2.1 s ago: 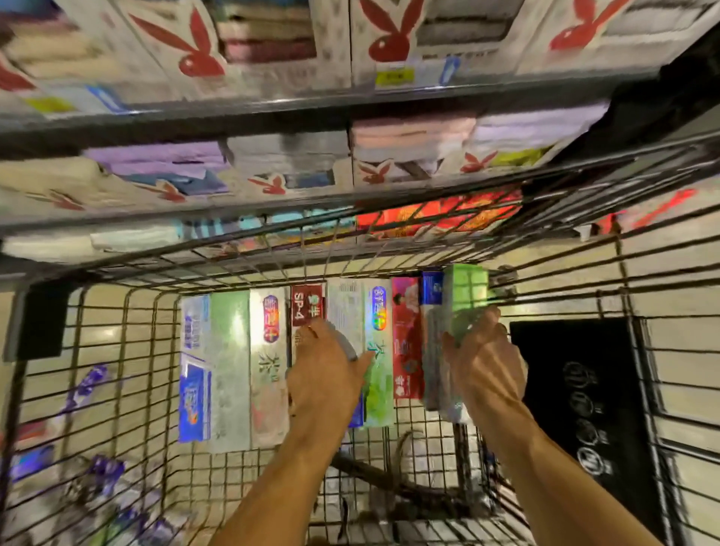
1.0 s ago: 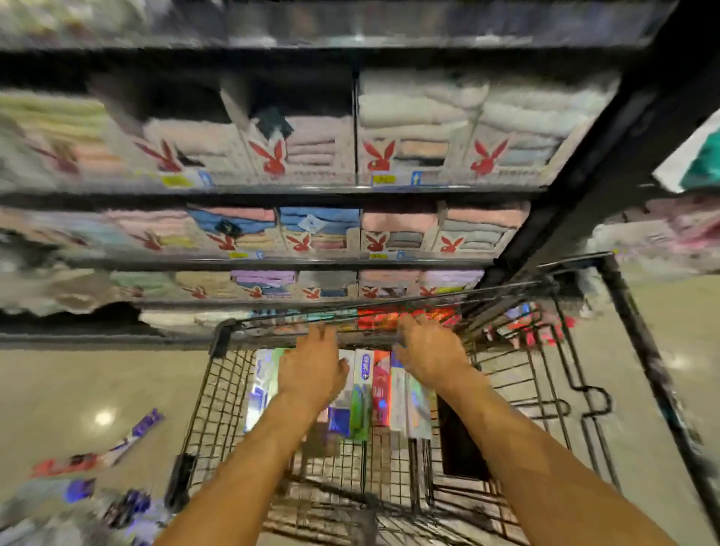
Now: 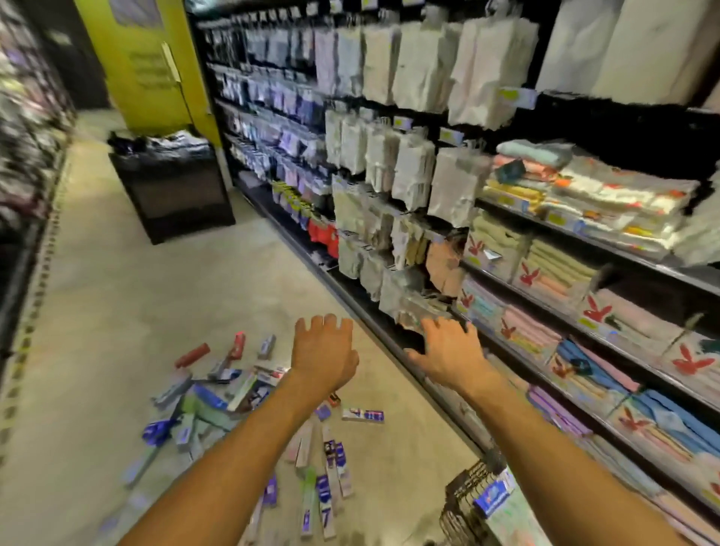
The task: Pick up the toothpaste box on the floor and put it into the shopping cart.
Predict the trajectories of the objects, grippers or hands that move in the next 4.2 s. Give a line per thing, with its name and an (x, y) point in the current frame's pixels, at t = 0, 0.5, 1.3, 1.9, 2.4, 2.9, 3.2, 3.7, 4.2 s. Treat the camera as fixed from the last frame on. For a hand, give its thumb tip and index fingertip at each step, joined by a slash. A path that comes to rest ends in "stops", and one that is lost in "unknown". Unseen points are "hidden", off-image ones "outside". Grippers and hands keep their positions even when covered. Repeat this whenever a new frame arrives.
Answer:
green and white lime toothpaste box: (308, 501) (308, 501) (308, 501) (308, 501) (309, 501) (304, 504) (306, 481) (294, 378) (313, 326)
blue Crest whitening toothpaste box: (342, 469) (342, 469) (342, 469) (342, 469) (341, 466) (347, 463) (346, 454) (337, 373) (367, 339)
left hand: (353, 350)/(343, 325) (243, 330)/(237, 308) (267, 430)/(260, 418) (309, 497)/(297, 491) (318, 496)/(302, 488) (312, 497)/(299, 491) (311, 478)/(298, 467) (299, 377)/(289, 370) (329, 329)/(317, 316)
right hand: (403, 348)/(422, 327) (285, 316)/(301, 299) (313, 411)/(326, 400) (335, 473)/(347, 466) (333, 473)/(347, 468) (337, 467)/(350, 463) (339, 460)/(351, 454) (331, 381)/(347, 372) (357, 339)/(379, 340)

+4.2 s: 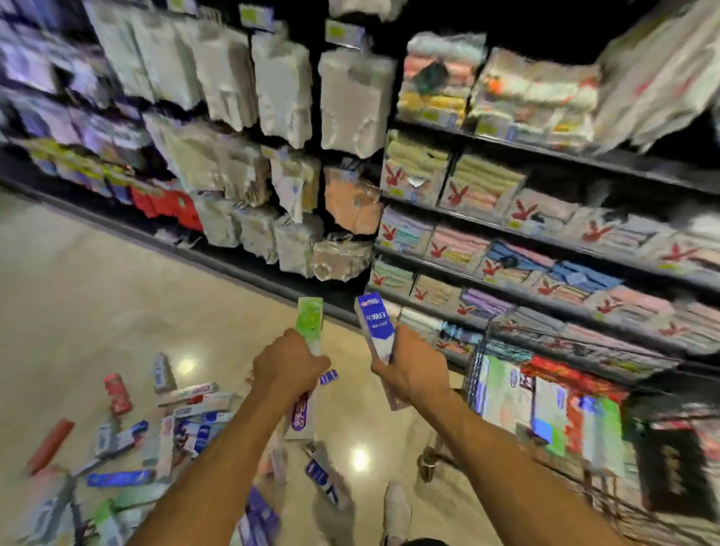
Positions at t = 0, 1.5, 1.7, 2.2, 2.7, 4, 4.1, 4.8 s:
green and white lime toothpaste box: (305, 367) (594, 382) (567, 393) (536, 405) (535, 401) (547, 403) stops
blue Crest whitening toothpaste box: (382, 349) (703, 426) (649, 418) (595, 419) stops
left hand: (327, 359)/(298, 349) (620, 382)/(582, 358) (589, 391)/(558, 375) (551, 402)/(526, 388) (548, 400)/(528, 391) (642, 307)/(619, 291) (628, 294)/(601, 279) (340, 460)/(294, 440)
right hand: (373, 356)/(394, 342) (685, 422)/(715, 430) (638, 418)/(658, 427) (589, 422)/(601, 426) (574, 418)/(593, 418) (673, 295)/(672, 279) (655, 286)/(653, 267) (411, 386)/(408, 338)

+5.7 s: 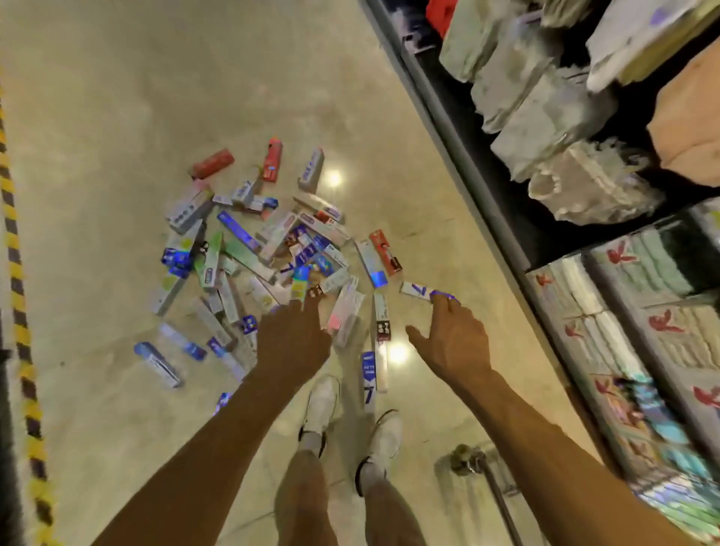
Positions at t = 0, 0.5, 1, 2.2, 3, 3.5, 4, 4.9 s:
long violet-blue toothpaste box: (310, 337) (310, 337) (311, 337) (390, 290) outside outside outside outside
white and dark red SP-4 toothpaste box: (381, 317) (381, 317) (380, 313) (498, 272) hidden hidden outside outside
left hand: (324, 333)/(310, 310) (316, 352)/(307, 340) (321, 337)/(301, 321) (416, 293)/(379, 239) outside unknown
right hand: (406, 325)/(433, 303) (365, 332)/(381, 321) (370, 322)/(386, 314) (480, 313)/(522, 297) unknown

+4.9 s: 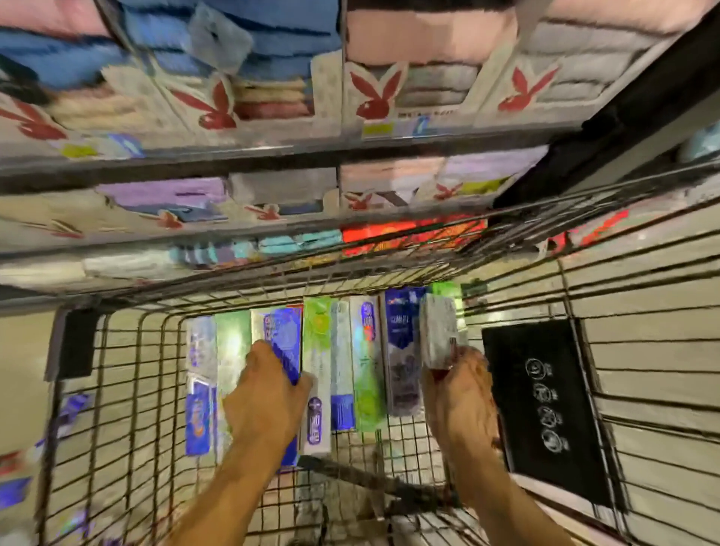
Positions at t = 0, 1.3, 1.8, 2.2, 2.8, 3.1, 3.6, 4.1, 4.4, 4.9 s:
long violet-blue toothpaste box: (285, 383) (310, 371) stops
left hand: (308, 370)/(273, 362) (330, 411)/(288, 362) unknown
right hand: (422, 363)/(449, 353) (434, 365)/(498, 331) unknown

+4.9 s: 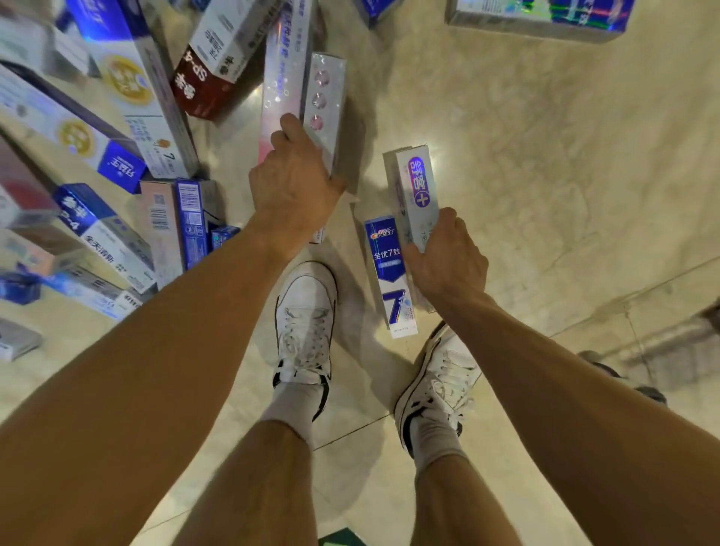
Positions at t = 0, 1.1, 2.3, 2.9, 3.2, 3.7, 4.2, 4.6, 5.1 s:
white and pink toothpaste box with three circles: (319, 144) hidden hidden hidden hidden outside outside stops
silver and pink toothpaste box with purple logo: (423, 225) hidden hidden hidden hidden outside outside outside hidden

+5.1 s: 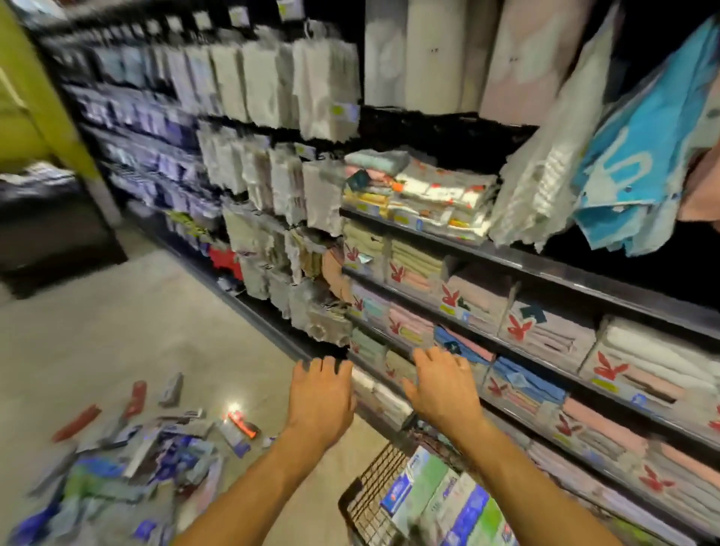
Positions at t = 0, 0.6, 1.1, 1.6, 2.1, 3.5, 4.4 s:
slim light blue toothpaste box: outside outside outside outside outside (181, 540) (137, 350)
blue and white Crest 7 toothpaste box: outside outside outside outside outside (227, 526) (184, 367)
left hand: (354, 391)/(345, 370) (55, 472)/(55, 433) (44, 422)/(45, 401) (97, 419)/(97, 412) outside/(153, 540) outside/(173, 537) (130, 358)/(121, 345)
right hand: (401, 377)/(413, 360) (128, 416)/(153, 387) (116, 391)/(138, 370) (162, 417)/(176, 396) (199, 531)/(214, 507) (219, 533)/(233, 518) (171, 368)/(199, 354)

